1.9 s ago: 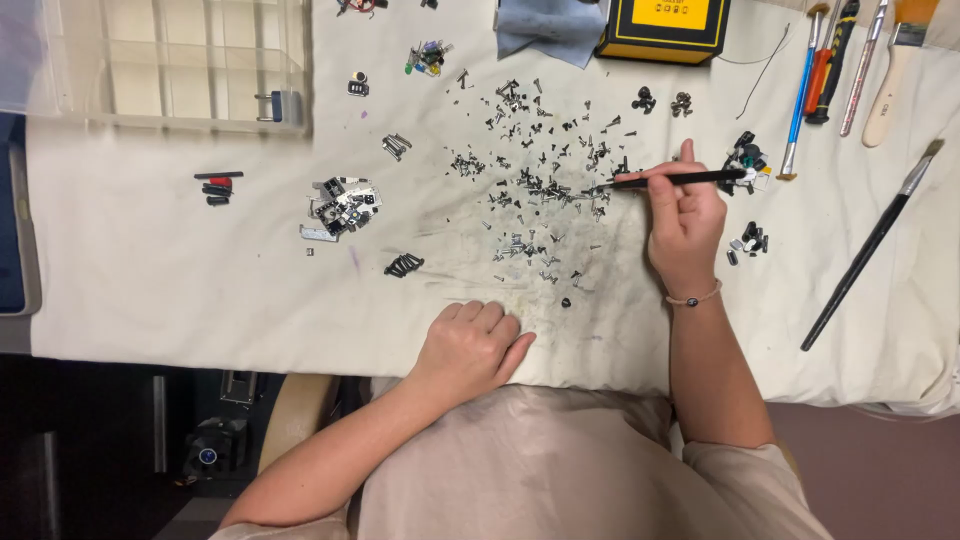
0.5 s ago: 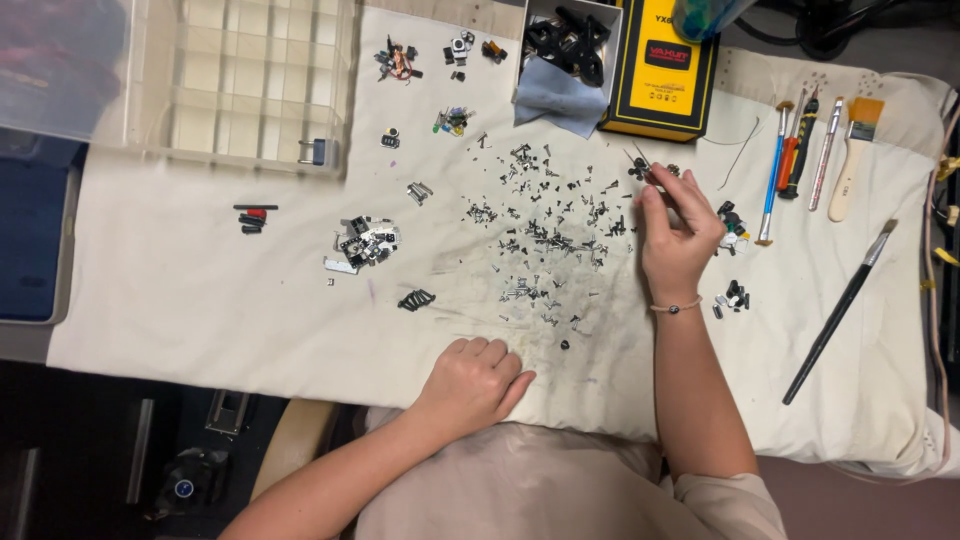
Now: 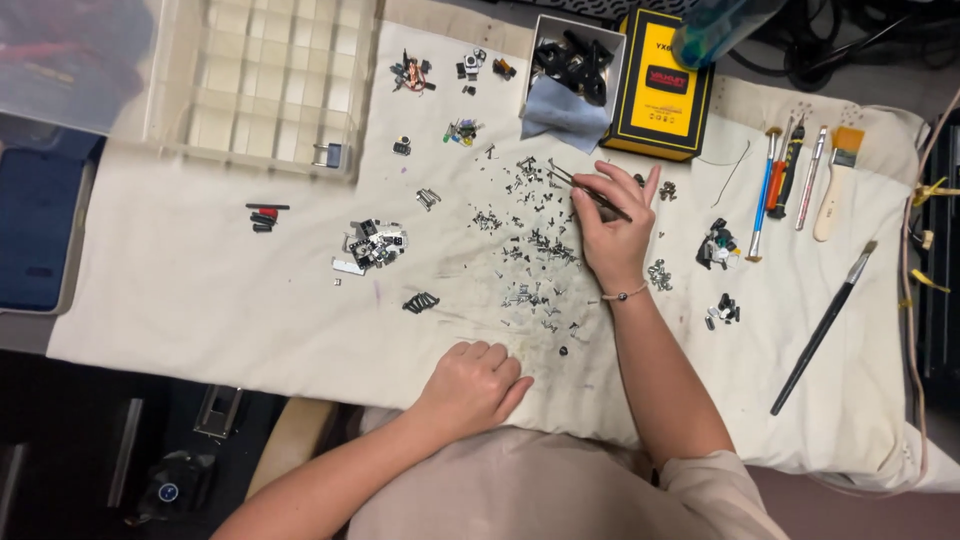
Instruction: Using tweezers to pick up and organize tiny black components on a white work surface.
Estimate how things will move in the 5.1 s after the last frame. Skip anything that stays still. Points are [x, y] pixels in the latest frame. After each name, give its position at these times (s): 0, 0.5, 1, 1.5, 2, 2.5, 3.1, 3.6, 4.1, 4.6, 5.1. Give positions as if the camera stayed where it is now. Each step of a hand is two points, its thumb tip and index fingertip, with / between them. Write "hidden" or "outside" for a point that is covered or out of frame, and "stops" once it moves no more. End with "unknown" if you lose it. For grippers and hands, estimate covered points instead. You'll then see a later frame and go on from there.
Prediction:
black tweezers: [593, 195] [595, 199] [596, 199] [609, 199] [627, 193] [639, 197] [662, 183] [694, 200] [723, 238] [732, 247] [719, 246]
right hand: [572, 188]/[575, 179] [576, 190]/[576, 186] [576, 192]/[582, 186] [591, 193]/[597, 177] [614, 198]/[618, 192] [624, 197]/[642, 188] [643, 183]/[648, 183] [655, 195]/[673, 188] [693, 222]/[707, 226] [688, 224]/[729, 236] [672, 228]/[698, 225]

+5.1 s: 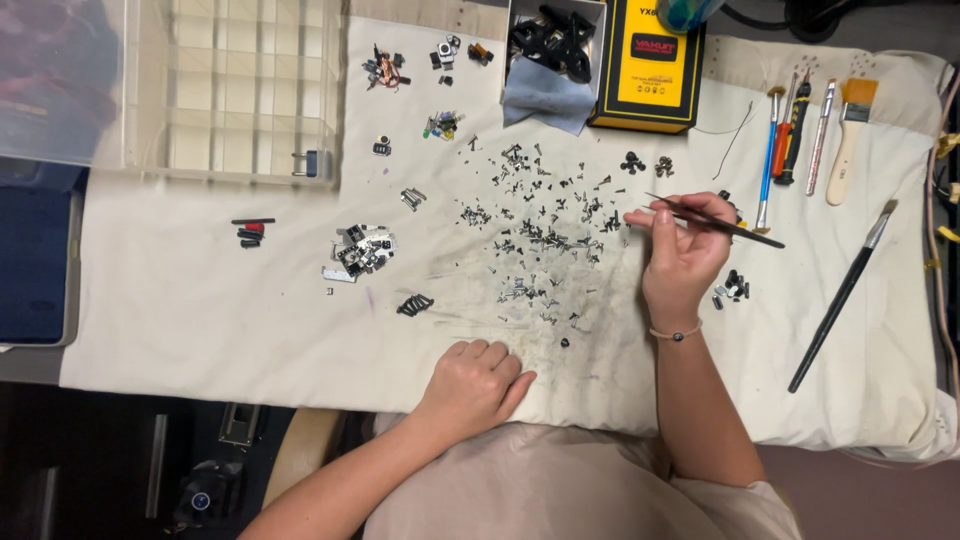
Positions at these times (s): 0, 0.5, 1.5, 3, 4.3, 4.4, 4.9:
black tweezers: [715, 222] [574, 277] [588, 248] [692, 285] [700, 178] stops
round-headed black screw: [564, 342] [564, 342] [564, 342] [620, 260] [644, 164] stops
left hand: [529, 377]/[508, 377] [528, 364]/[514, 334] [543, 370]/[508, 299] [560, 414]/[557, 358] stops
right hand: [665, 207]/[690, 202] [545, 262]/[541, 246] [557, 235]/[559, 222] [671, 271]/[656, 271] [686, 166]/[676, 167] stops

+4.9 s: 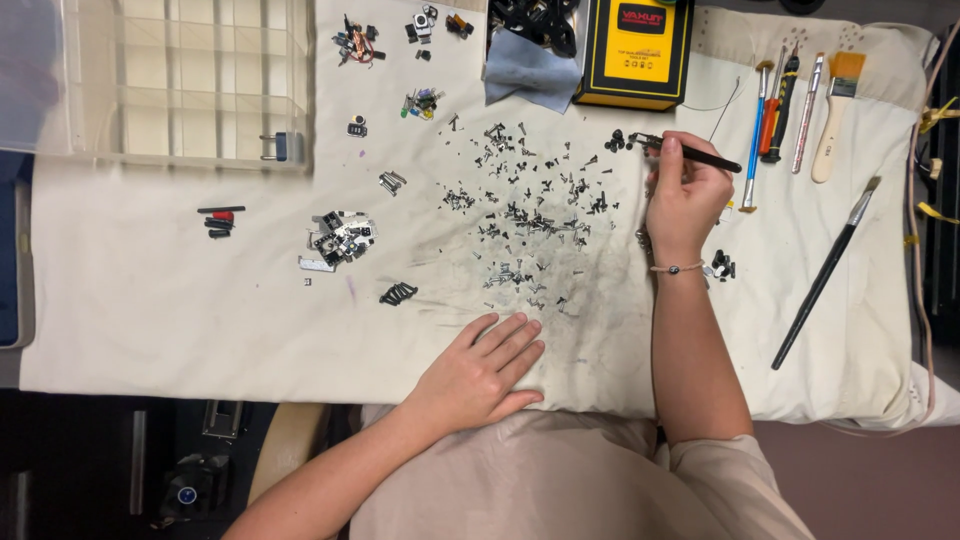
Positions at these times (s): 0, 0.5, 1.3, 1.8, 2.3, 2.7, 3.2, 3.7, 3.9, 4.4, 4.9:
black tweezers: [689, 153] [690, 153] [691, 154] [690, 162] [695, 163] [691, 157] [678, 154] [666, 151] [682, 150] [652, 162] [639, 160]
left hand: [544, 398]/[544, 344] [545, 399]/[544, 344] [577, 373]/[575, 331] [563, 375]/[564, 338] [543, 389]/[540, 363] [548, 417]/[534, 362] [543, 415]/[533, 361] [542, 414]/[533, 360] [542, 415]/[534, 360] [514, 414]/[547, 348] [512, 408]/[547, 347]
right hand: [672, 140]/[662, 138] [675, 140]/[665, 141] [679, 142]/[686, 143] [678, 149]/[690, 142] [685, 151]/[692, 151] [680, 146]/[687, 139] [664, 143]/[669, 142] [650, 141]/[657, 139] [668, 139]/[676, 137] [638, 156]/[636, 146] [627, 153]/[613, 139]

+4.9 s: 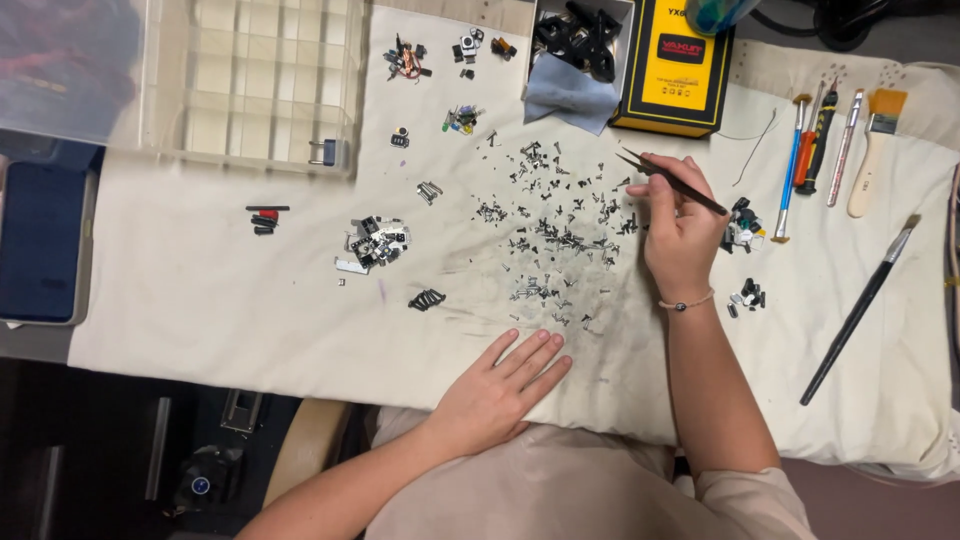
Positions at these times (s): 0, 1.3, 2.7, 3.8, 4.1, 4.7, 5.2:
black tweezers: [672, 181] [583, 143] [667, 193] [673, 202] [684, 197] [637, 209] [641, 228]
left hand: [528, 421]/[568, 361] [528, 386]/[563, 358] [529, 419]/[568, 360] [529, 425]/[567, 363] [528, 422]/[567, 364] [524, 401]/[566, 361] [539, 410]/[583, 398]
right hand: [660, 175]/[647, 160] [567, 140]/[558, 144] [652, 189]/[636, 190] [658, 196]/[662, 194] [668, 193]/[671, 187] [618, 205]/[612, 187] [620, 219]/[649, 178]

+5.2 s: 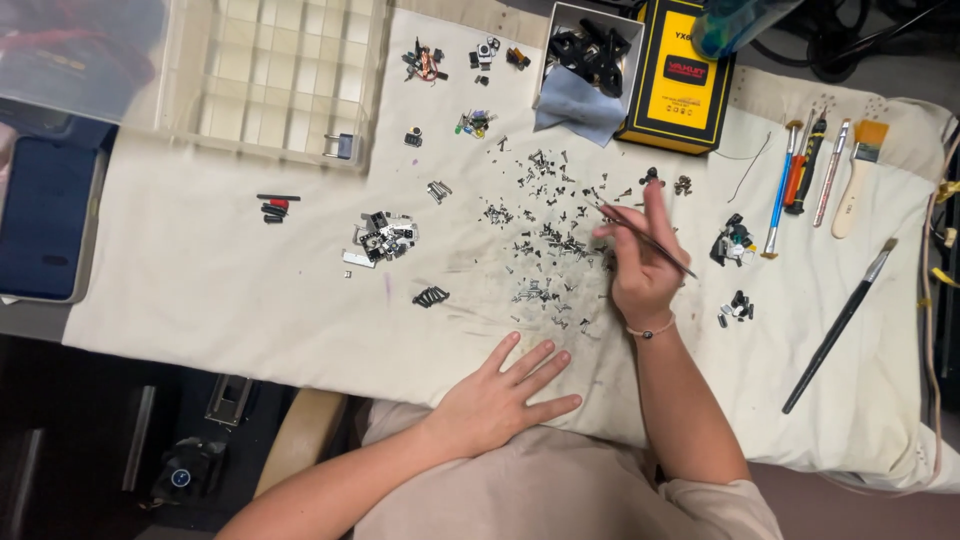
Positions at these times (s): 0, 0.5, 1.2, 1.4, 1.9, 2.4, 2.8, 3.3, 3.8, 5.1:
black tweezers: [642, 235] [645, 231] [698, 217] [705, 215] [694, 219] [709, 221] [512, 252] [480, 273] [486, 269] [613, 246]
long black screw: hidden hidden hidden hidden [636, 231] [640, 226] [453, 265] [439, 289] [446, 288] [447, 292]
left hand: [534, 408]/[578, 398] [537, 405]/[576, 399] [546, 404]/[578, 397] [546, 405]/[575, 396] [534, 400]/[578, 395] [548, 402]/[577, 393] [550, 394]/[577, 382] [547, 404]/[575, 398] [547, 403]/[578, 397] [550, 411]/[574, 398]
right hand: [623, 226]/[653, 188] [623, 222]/[624, 214] [682, 204]/[675, 207] [698, 202]/[684, 208] [683, 210]/[672, 222] [699, 210]/[688, 221] [487, 249]/[489, 261] [459, 277]/[467, 282] [460, 273]/[468, 282] [576, 237]/[578, 237]

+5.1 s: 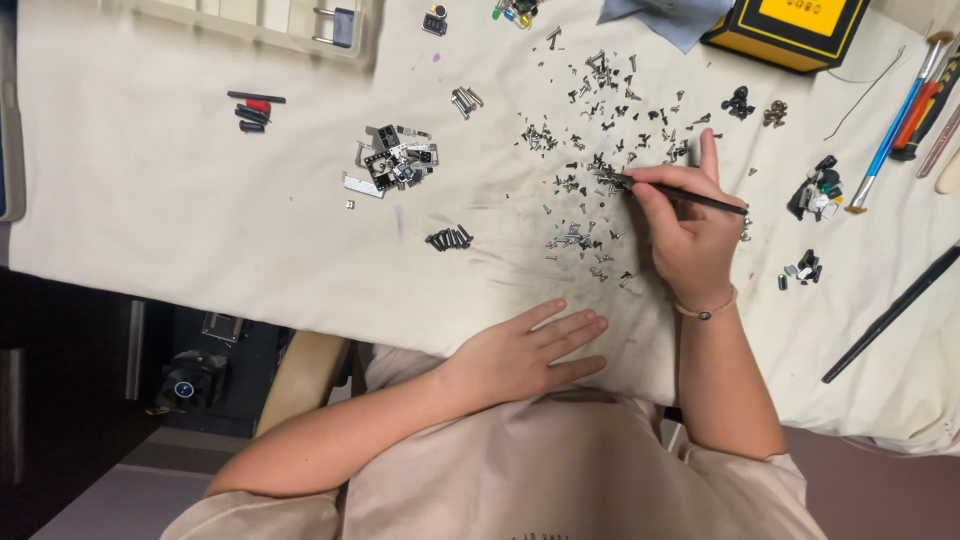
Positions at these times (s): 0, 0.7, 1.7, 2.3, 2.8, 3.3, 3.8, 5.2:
black tweezers: [679, 193] [702, 133] [677, 54] [673, 51] [678, 53] [673, 65] [678, 69] [670, 67]
right hand: [632, 178]/[635, 179] [667, 124]/[670, 114] [647, 42]/[632, 54] [648, 41]/[630, 54] [653, 39]/[641, 47] [640, 59]/[634, 51] [635, 59]/[632, 54] [633, 60]/[629, 59]

